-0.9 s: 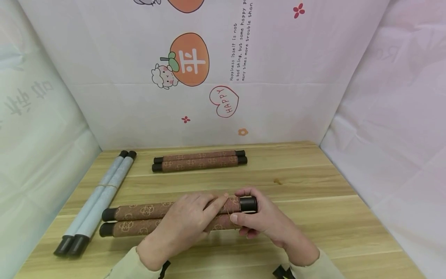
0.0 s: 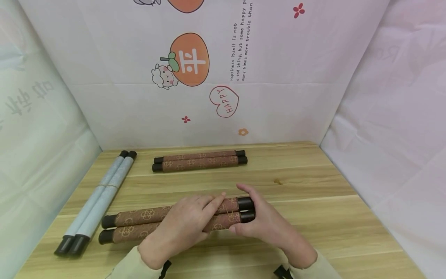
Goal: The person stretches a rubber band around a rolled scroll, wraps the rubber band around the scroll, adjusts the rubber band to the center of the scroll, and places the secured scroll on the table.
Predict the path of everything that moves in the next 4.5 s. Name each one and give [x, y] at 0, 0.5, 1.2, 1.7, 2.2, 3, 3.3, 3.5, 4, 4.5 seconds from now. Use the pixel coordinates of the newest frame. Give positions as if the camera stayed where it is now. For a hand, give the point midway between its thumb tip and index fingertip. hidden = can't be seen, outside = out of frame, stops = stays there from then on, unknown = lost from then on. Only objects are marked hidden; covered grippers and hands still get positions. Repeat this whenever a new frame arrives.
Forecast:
brown patterned scroll: [178, 220] [179, 223] [182, 225] [185, 228] [188, 229] [200, 224] [207, 218] stops
left hand: [222, 214] [219, 215] [223, 219] [225, 216] [230, 216] [211, 219] [193, 222] [188, 219] stops
right hand: [237, 204] [238, 215] [238, 218] [232, 223] [228, 226] [242, 221] [246, 216] [245, 216] [244, 214] [256, 213]

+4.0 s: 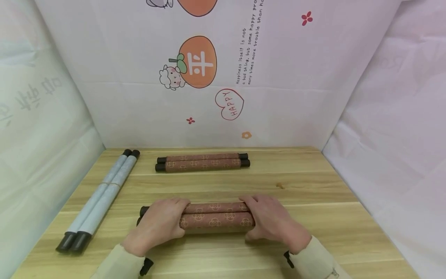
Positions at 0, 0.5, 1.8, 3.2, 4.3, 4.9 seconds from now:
brown patterned scroll: [210, 215] [209, 216] [212, 218] [216, 221] [213, 220] [213, 219]
left hand: [189, 218] [189, 218] [192, 219] [198, 224] [193, 221] [194, 221]
right hand: [247, 217] [258, 216] [245, 218] [233, 225] [251, 221] [245, 220]

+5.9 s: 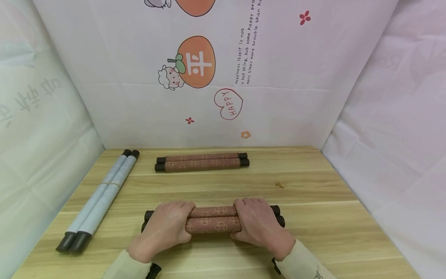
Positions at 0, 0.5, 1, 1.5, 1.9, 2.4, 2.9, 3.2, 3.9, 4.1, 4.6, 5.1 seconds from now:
brown patterned scroll: [213, 219] [217, 221] [222, 222] [219, 221] [217, 219] [217, 218] [218, 218] [219, 218] [218, 220] [218, 220] [222, 221] [223, 222]
right hand: [238, 223] [232, 225] [225, 226] [225, 221] [242, 220] [244, 220] [242, 219] [238, 221] [236, 223] [235, 223] [229, 226] [224, 228]

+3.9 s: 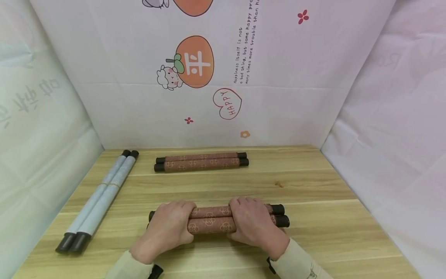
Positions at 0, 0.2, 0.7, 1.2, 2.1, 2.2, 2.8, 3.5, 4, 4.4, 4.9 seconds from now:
right hand: [235, 223] [234, 223] [228, 226] [223, 228] [227, 219] [230, 217] [232, 222] [226, 227] [221, 225] [228, 224] [228, 223]

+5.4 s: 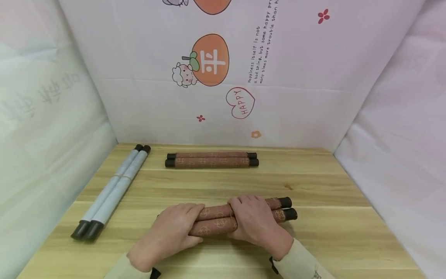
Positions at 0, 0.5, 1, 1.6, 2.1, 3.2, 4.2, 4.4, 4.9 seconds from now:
brown patterned scroll: [224, 219] [212, 211] [174, 183] [140, 176] [139, 184] [137, 188] stops
tan rubber band: hidden [214, 208] [176, 180] [141, 174] [141, 178] [140, 181] stops
left hand: [207, 223] [191, 219] [162, 197] [138, 188] [138, 193] [136, 196] [136, 199] [137, 199] [154, 197]
right hand: [234, 219] [238, 204] [244, 198] [248, 201] [248, 203] [247, 207] [248, 208] [250, 207] [263, 198]

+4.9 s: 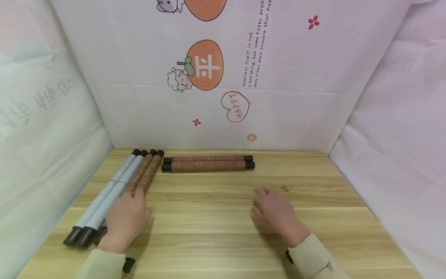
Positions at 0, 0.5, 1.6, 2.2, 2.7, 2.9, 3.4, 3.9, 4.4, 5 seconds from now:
tan rubber band: [284, 188] hidden hidden hidden [243, 192] [233, 198] [215, 210] [213, 215] [212, 213] [215, 219]
left hand: [150, 201] [192, 201] [212, 212] [215, 213] [219, 213] [220, 212] [223, 211] [221, 214] stops
right hand: [259, 200] [275, 189] [287, 191] [275, 187] [247, 193] [236, 200] [219, 212] [216, 218] [217, 220] [221, 218]

